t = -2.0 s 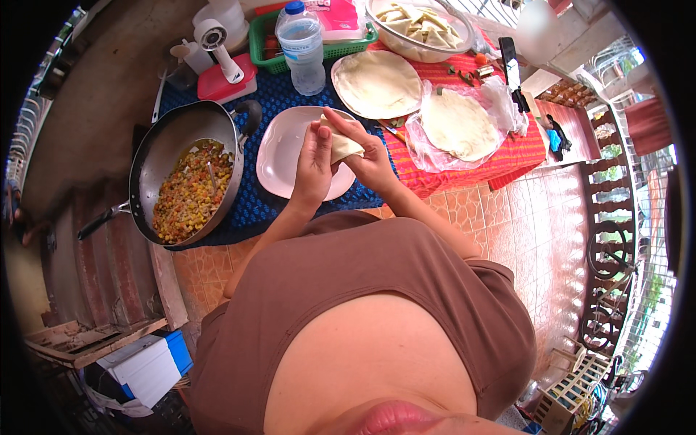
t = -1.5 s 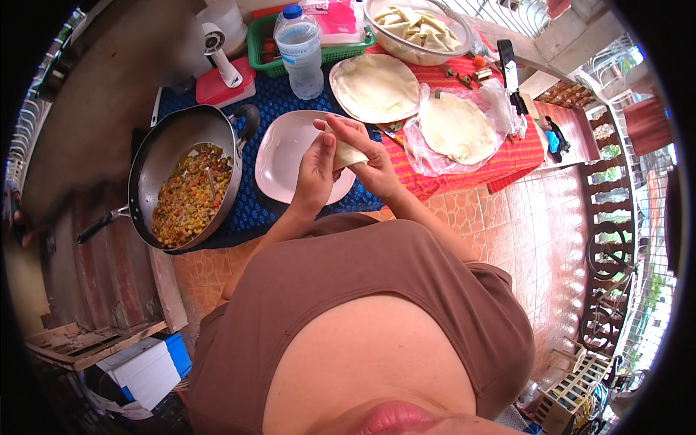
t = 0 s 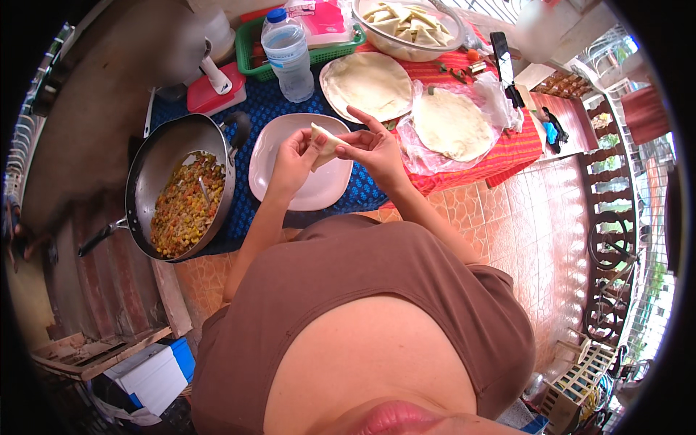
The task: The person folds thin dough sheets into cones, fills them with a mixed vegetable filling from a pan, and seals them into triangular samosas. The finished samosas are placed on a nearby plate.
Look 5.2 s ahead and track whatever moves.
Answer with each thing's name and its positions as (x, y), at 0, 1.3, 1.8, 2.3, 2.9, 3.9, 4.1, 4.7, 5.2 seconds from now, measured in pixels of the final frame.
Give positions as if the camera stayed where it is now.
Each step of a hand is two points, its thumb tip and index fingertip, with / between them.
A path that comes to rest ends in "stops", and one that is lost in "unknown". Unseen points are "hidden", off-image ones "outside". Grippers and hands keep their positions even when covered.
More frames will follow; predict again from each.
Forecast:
folded triangular samosa: (325, 146) outside hidden hidden hidden hidden hidden hidden hidden
thin dough sheet: (368, 86) (368, 86) (368, 86) (368, 86) (368, 86) (361, 57) (361, 78) (328, 163) (301, 154)
left hand: (326, 137)/(323, 132) (344, 150)/(308, 119) (328, 178)/(309, 156) (337, 164)/(335, 146) (342, 176)/(345, 161) (354, 145)/(332, 109) (379, 142)/(328, 84) (305, 167)/(317, 138) (283, 182)/(291, 170)
right hand: (339, 148)/(350, 108) (424, 2)/outside (400, 4)/(404, 3) (442, 131)/(438, 118) (395, 118)/(394, 109) (382, 47)/(382, 49) (360, 46)/(357, 47) (331, 127)/(308, 113) (346, 159)/(342, 157)

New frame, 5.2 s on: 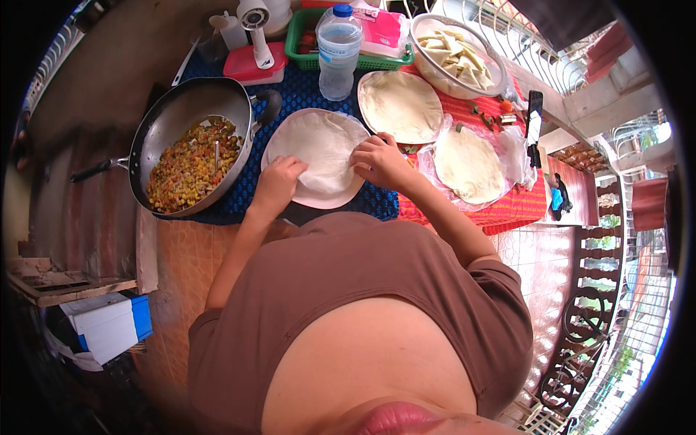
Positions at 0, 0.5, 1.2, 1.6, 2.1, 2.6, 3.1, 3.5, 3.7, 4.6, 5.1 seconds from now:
thin dough sheet: (319, 150) (322, 149) (319, 147) (319, 153) (315, 156) (314, 157) (319, 157) (320, 159) (329, 160) (333, 160) (333, 155)
left hand: (294, 173)/(305, 163) (293, 160)/(290, 136) (325, 181)/(327, 158) (355, 198)/(350, 164) (359, 209)/(348, 172) (292, 157)/(296, 143) (300, 159)/(304, 153) (303, 162)/(312, 149) (312, 165)/(337, 153) (321, 167)/(332, 152) (342, 148)/(337, 143)
right hand: (361, 169)/(358, 165) (354, 166)/(364, 168) (343, 172)/(338, 166) (337, 142)/(336, 130) (345, 156)/(323, 141) (337, 165)/(319, 157) (342, 166)/(323, 146) (346, 164)/(325, 147) (363, 151)/(352, 143) (352, 156)/(355, 147) (343, 146)/(344, 140)

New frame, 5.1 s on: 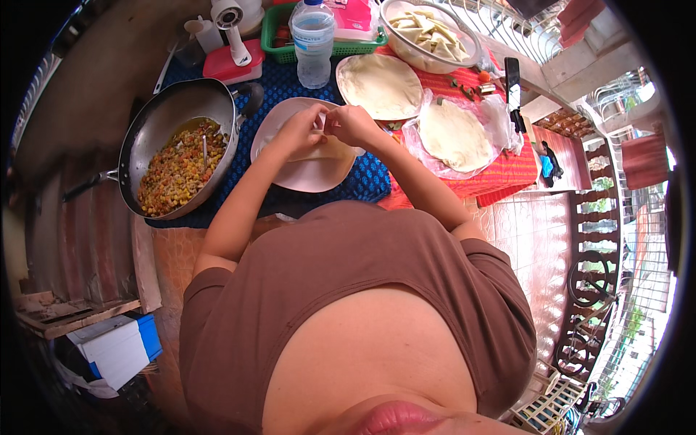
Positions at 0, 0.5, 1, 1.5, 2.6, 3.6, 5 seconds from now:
thin dough sheet: (320, 141) (355, 129) (340, 129) (352, 122) (324, 96) (302, 109) (143, 162)
left hand: (328, 134)/(323, 130) (335, 114)/(340, 109) (314, 123)/(323, 117) (325, 126)/(338, 111) (303, 97)/(312, 89) (267, 99)/(297, 84) (108, 157)/(122, 128)
right hand: (329, 132)/(329, 126) (374, 136)/(336, 139) (342, 145)/(328, 132) (343, 130)/(339, 117) (336, 95)/(322, 97) (323, 125)/(311, 114) (152, 163)/(153, 150)

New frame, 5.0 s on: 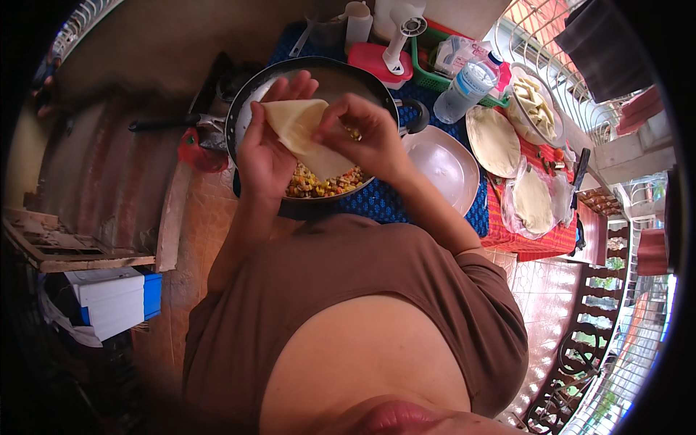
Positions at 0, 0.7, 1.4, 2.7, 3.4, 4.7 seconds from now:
thin dough sheet: (303, 130) (285, 127) (282, 120) (328, 137) (327, 143) (301, 138)
metal spoon: hidden (364, 132) (361, 159) (315, 104) (331, 115) (367, 163)
left hand: (247, 102)/(282, 78) (234, 111)/(245, 95) (233, 110)/(249, 92) (288, 119)/(309, 103) (292, 109)/(307, 107) (274, 111)/(278, 101)
right hand: (320, 138)/(327, 124) (393, 126)/(378, 126) (377, 155)/(364, 156) (360, 123)/(339, 105) (374, 111)/(355, 105) (388, 155)/(379, 155)

